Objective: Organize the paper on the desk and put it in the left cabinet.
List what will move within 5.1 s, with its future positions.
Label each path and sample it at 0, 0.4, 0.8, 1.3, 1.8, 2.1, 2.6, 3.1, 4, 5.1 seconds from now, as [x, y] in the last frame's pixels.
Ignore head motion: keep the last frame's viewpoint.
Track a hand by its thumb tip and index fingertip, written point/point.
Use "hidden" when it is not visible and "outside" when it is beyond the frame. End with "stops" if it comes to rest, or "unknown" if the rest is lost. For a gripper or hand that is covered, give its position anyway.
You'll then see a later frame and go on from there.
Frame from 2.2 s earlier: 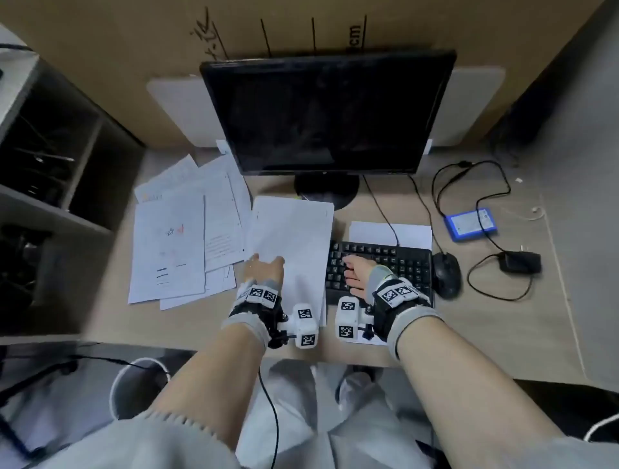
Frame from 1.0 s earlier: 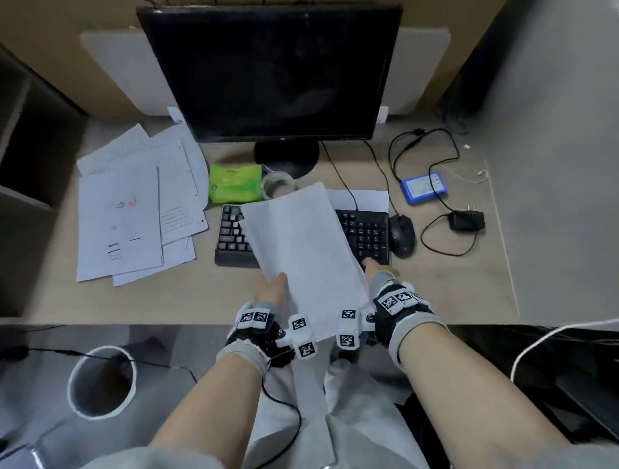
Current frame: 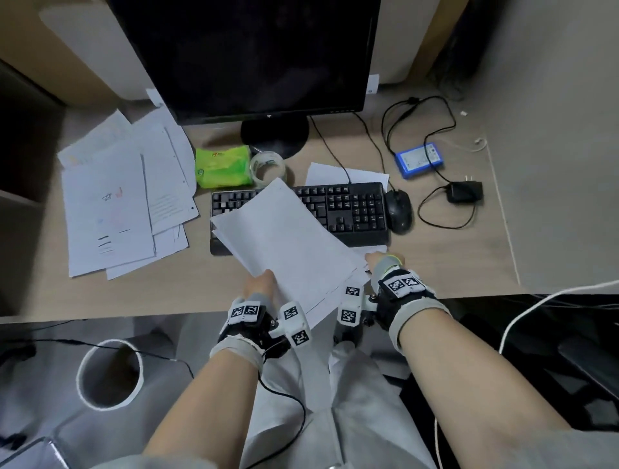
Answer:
stack of white paper: [287, 250] [309, 238] [315, 232] [301, 241] [321, 239] [326, 240] [319, 259] [308, 236] [299, 183] [172, 162]
white paper sheet: [348, 180] [370, 178] [399, 176] [329, 215] hidden hidden hidden hidden hidden hidden
black computer mouse: [399, 211] [404, 206] [410, 202] [418, 196] stops
left hand: [268, 277]/[263, 280] [295, 266]/[288, 263] [328, 269]/[322, 272] [297, 258]/[302, 268] [313, 248]/[302, 266] [311, 258]/[305, 271] [304, 267]/[281, 273] [282, 252]/[281, 240] [244, 198]/[252, 188] [134, 193]/[134, 180]

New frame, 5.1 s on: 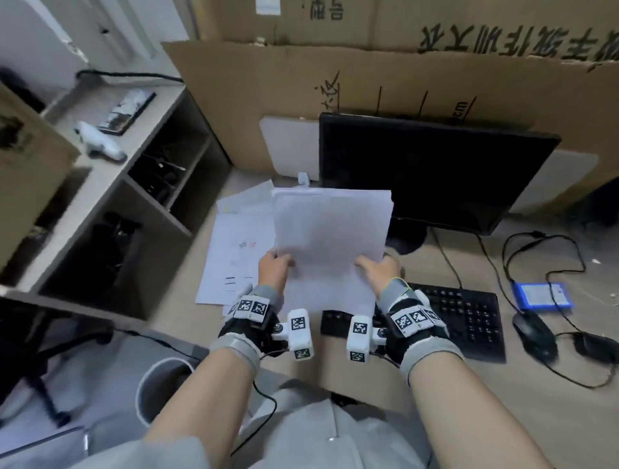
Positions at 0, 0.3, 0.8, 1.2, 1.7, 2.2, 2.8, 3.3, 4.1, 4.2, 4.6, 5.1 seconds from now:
stack of white paper: [331, 250] [263, 237] [242, 246] [237, 256] [245, 246] [257, 246] [254, 248] [261, 251] [251, 231] [252, 236] [258, 239] [258, 248]
left hand: [295, 266]/[296, 255] [240, 264]/[237, 256] [216, 253]/[219, 258] [213, 260]/[217, 262] [215, 244]/[212, 246] [236, 244]/[222, 252] [224, 251]/[221, 249] [230, 252]/[232, 249] [230, 224]/[229, 231] [229, 229]/[227, 232] [234, 230]/[235, 229] [233, 242]/[231, 246]
right hand: [358, 262]/[361, 257] [293, 242]/[294, 237] [260, 244]/[269, 246] [255, 259]/[279, 261] [267, 250]/[276, 250] [272, 252]/[297, 255] [275, 265]/[288, 265] [293, 260]/[292, 259] [266, 227]/[282, 227] [266, 232]/[287, 230] [271, 235]/[284, 243] [268, 249]/[298, 247]

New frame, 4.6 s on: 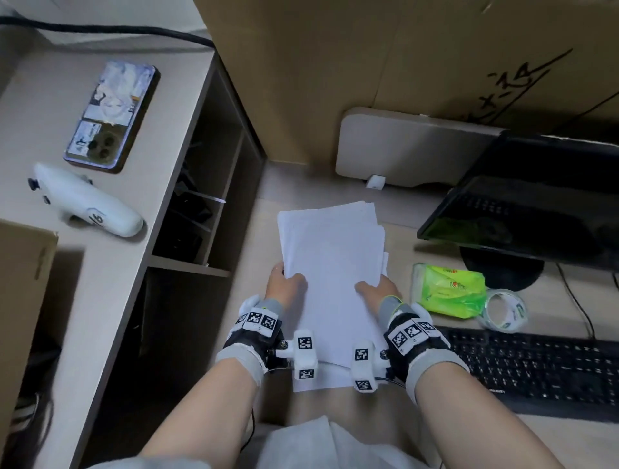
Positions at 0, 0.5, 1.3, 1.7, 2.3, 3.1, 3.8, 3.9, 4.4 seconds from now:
stack of white paper: [333, 286] [332, 296] [328, 302] [344, 198] [341, 258] [335, 248] [336, 247] [337, 235] [339, 249]
left hand: [300, 278]/[294, 270] [300, 294]/[290, 290] [295, 321]/[295, 312] [287, 259]/[280, 231] [289, 255]/[274, 229] [304, 215]/[272, 208] [288, 251]/[277, 220] [282, 234]/[277, 209] [297, 254]/[287, 241]
right hand: [356, 285]/[364, 284] [350, 303]/[380, 287] [358, 316]/[362, 306] [390, 261]/[391, 249] [388, 260]/[388, 249] [364, 263]/[376, 243] [362, 252]/[374, 247] [370, 241]/[376, 225] [365, 264]/[372, 256]

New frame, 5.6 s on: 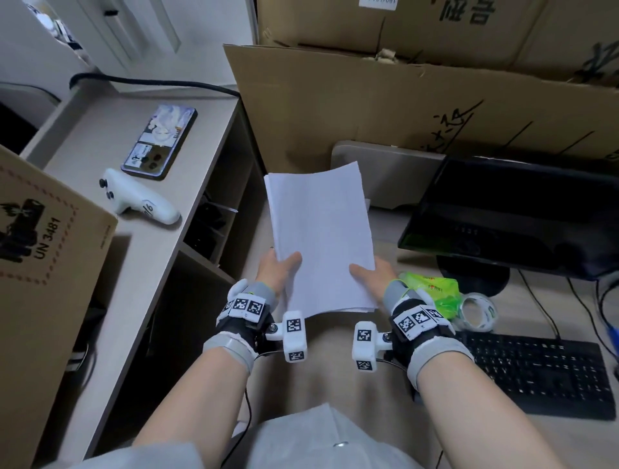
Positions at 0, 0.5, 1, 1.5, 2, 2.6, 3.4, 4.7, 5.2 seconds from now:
stack of white paper: [320, 242] [331, 228] [338, 243] [334, 265] [340, 265] [377, 275] [413, 318] [371, 356] [468, 366]
left hand: [301, 254]/[295, 253] [307, 253]/[299, 240] [305, 257]/[298, 240] [296, 274]/[295, 266] [310, 275]/[299, 285] [346, 328]/[339, 323] [365, 363]/[364, 351] [329, 372]/[328, 363] [431, 369]/[424, 362]
right hand: [351, 270]/[351, 262] [354, 262]/[361, 250] [360, 259]/[365, 249] [354, 274]/[360, 269] [355, 283]/[363, 279] [401, 276]/[401, 280] [444, 344]/[450, 340] [398, 385]/[400, 378] [495, 399]/[502, 398]

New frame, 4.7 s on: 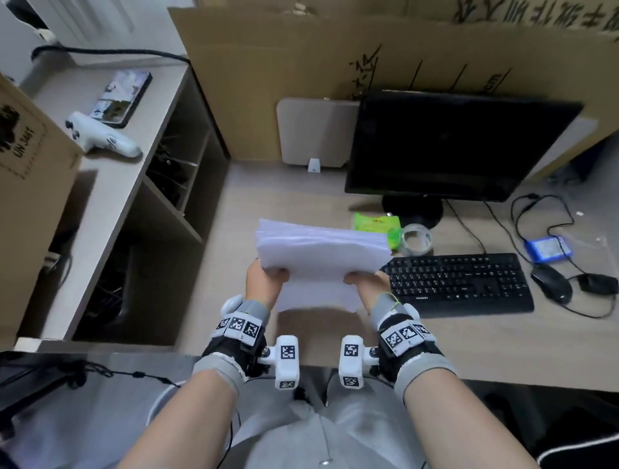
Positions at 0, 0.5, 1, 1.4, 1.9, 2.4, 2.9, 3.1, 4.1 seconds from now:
stack of white paper: [321, 261] [397, 245] [440, 248] [391, 241] [286, 190] [242, 190] [235, 172] [228, 169] [202, 204]
left hand: [287, 279]/[285, 272] [363, 249]/[359, 249] [404, 275]/[392, 270] [359, 269]/[349, 271] [262, 223]/[263, 224] [221, 226]/[223, 227] [226, 218]/[226, 222] [223, 214]/[223, 220] [208, 233]/[214, 236]
right hand: [346, 282]/[347, 277] [415, 266]/[420, 263] [441, 260]/[440, 265] [410, 258]/[402, 250] [322, 217]/[320, 207] [273, 205]/[270, 202] [267, 180]/[267, 182] [257, 178]/[256, 177] [212, 180]/[213, 184]

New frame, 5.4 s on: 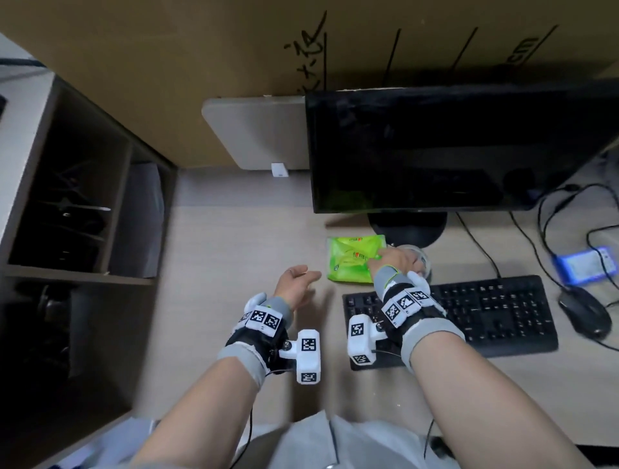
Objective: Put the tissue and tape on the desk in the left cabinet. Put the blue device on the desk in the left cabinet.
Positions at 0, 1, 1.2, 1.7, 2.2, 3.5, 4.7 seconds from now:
green tissue pack: [355, 258] [219, 286] [164, 305] [128, 313] [90, 321] [93, 357] hidden
roll of clear tape: [414, 261] [320, 268] [271, 278] [234, 279] [227, 287] [348, 282] [517, 267]
blue device with cable: [585, 266] [585, 266] [585, 266] [585, 266] [585, 266] [585, 266] [571, 261]
left hand: [318, 274]/[309, 269] [226, 310]/[228, 311] [175, 330]/[179, 330] unknown
right hand: [377, 263]/[379, 255] [292, 295]/[295, 275] [245, 312]/[250, 296] [206, 306]/[209, 299] [200, 316]/[202, 308] [404, 326]/[391, 326] [558, 263]/[604, 249]

